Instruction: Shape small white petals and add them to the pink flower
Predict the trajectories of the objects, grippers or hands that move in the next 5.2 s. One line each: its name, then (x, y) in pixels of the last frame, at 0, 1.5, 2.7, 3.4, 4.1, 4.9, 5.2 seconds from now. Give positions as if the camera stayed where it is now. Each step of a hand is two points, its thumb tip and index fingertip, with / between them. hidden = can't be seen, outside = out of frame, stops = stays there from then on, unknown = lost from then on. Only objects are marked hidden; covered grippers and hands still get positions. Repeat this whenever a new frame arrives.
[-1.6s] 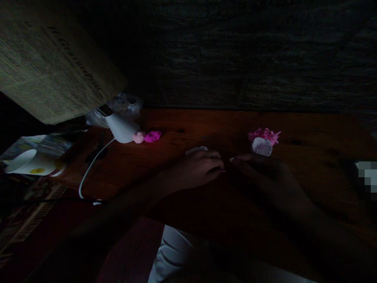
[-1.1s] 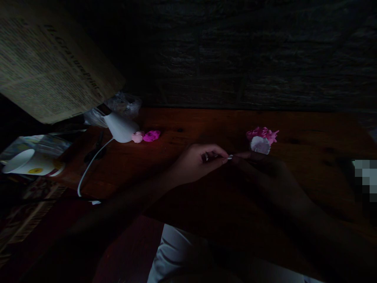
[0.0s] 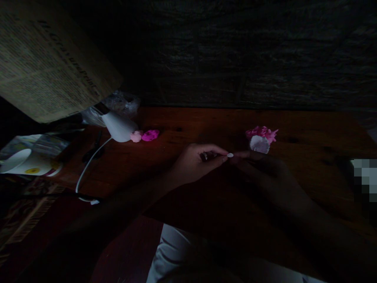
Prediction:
small white rolled petal: (230, 155) (236, 153) (236, 152) (236, 154) (235, 157) (227, 169) (227, 169)
left hand: (228, 159)/(230, 158) (232, 160)/(236, 156) (234, 163)/(234, 162) (235, 163)/(234, 165) (217, 151)/(218, 149) (221, 158)/(221, 158) (227, 163)/(229, 161)
right hand: (231, 159)/(225, 159) (233, 157)/(231, 154) (232, 158)/(227, 155) (232, 162)/(230, 159) (232, 163)/(231, 161) (232, 168)/(225, 167) (227, 164)/(224, 164)

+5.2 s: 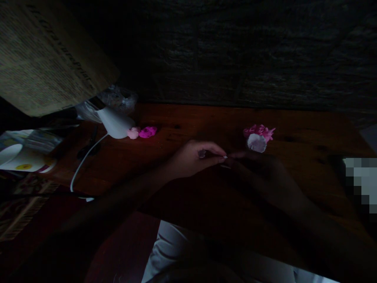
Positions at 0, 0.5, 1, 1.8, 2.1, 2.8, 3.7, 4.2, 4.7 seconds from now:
small white flat petal: (225, 156) (226, 158) (227, 162) (233, 159) (227, 161) hidden (225, 161) stops
left hand: (224, 161)/(226, 159) (225, 162)/(227, 160) (225, 164)/(228, 165) (200, 147)/(203, 149) (198, 149)/(203, 151) (207, 147)/(212, 147) (226, 166)/(230, 163) stops
right hand: (225, 161)/(221, 162) (226, 161)/(223, 163) (227, 164)/(225, 167) (233, 161)/(228, 157) (227, 165)/(221, 159) (224, 166)/(222, 169) (225, 165)/(220, 166) (225, 164)/(223, 168) (226, 161)/(222, 165)

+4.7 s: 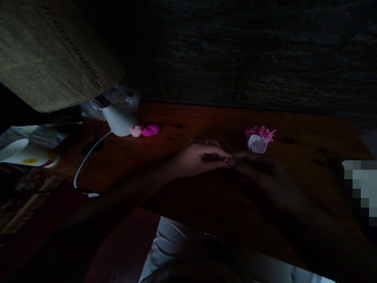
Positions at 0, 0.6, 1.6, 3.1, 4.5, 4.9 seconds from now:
small white flat petal: (226, 160) (229, 158) (229, 153) (227, 153) (223, 145) (223, 145)
left hand: (227, 166)/(232, 162) (229, 164)/(232, 160) (228, 153)/(229, 154) (230, 155)/(226, 157) (229, 151)/(225, 149) (228, 152)/(226, 141)
right hand: (227, 160)/(223, 164) (227, 161)/(223, 161) (230, 154)/(227, 157) stops

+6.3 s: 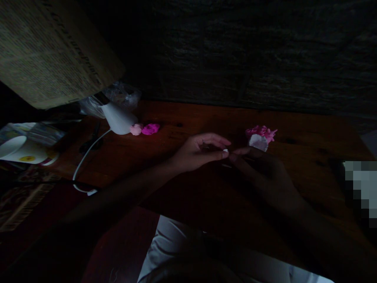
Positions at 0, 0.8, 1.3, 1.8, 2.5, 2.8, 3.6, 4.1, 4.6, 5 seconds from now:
small white rolled petal: (226, 166) (226, 166) (226, 166) (226, 166) (226, 166) (226, 166) (225, 158) (231, 153) (232, 149) (232, 148)
small white flat petal: (226, 150) (223, 148) (222, 145) (221, 148) (220, 145) (220, 144) (219, 140) (227, 144) (230, 145) (231, 146)
left hand: (230, 157)/(230, 146) (229, 154)/(228, 140) (228, 153)/(225, 144) (228, 156)/(226, 145) (228, 153)/(224, 144) (227, 150)/(226, 139) (225, 145)/(222, 139) (229, 147)/(228, 141) (229, 150)/(226, 145) (232, 152)/(229, 147)
right hand: (229, 156)/(227, 158) (229, 155)/(226, 158) (230, 155)/(226, 156) (229, 155)/(226, 158) (230, 156)/(227, 157) (230, 156)/(227, 157) (231, 163)/(225, 162) (231, 158)/(227, 158) (228, 155)/(228, 152) (230, 153)/(229, 151)

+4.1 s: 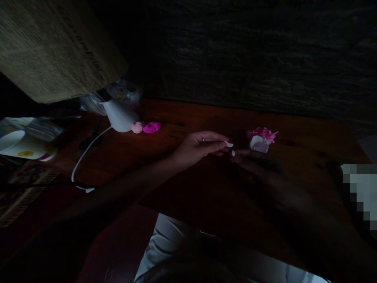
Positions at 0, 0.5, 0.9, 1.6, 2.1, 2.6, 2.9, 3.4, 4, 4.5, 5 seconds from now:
small white flat petal: (229, 145) (232, 146) (233, 146) (234, 147) stops
left hand: (231, 147)/(230, 142) (231, 150)/(228, 145) (233, 152)/(231, 147) (235, 155)/(233, 148) (236, 159)/(233, 152) (235, 157)/(234, 151) (237, 160)/(237, 154) (237, 159)/(236, 153) (237, 158)/(234, 151) (235, 155)/(233, 151) (234, 156)/(233, 152)
right hand: (233, 158)/(228, 158) (230, 155)/(230, 152) (232, 153)/(230, 151) (231, 155)/(230, 152) (232, 156)/(230, 154) (232, 157)/(230, 153) (236, 160)/(233, 155) (238, 160)/(233, 156) (239, 158)/(234, 155) stops

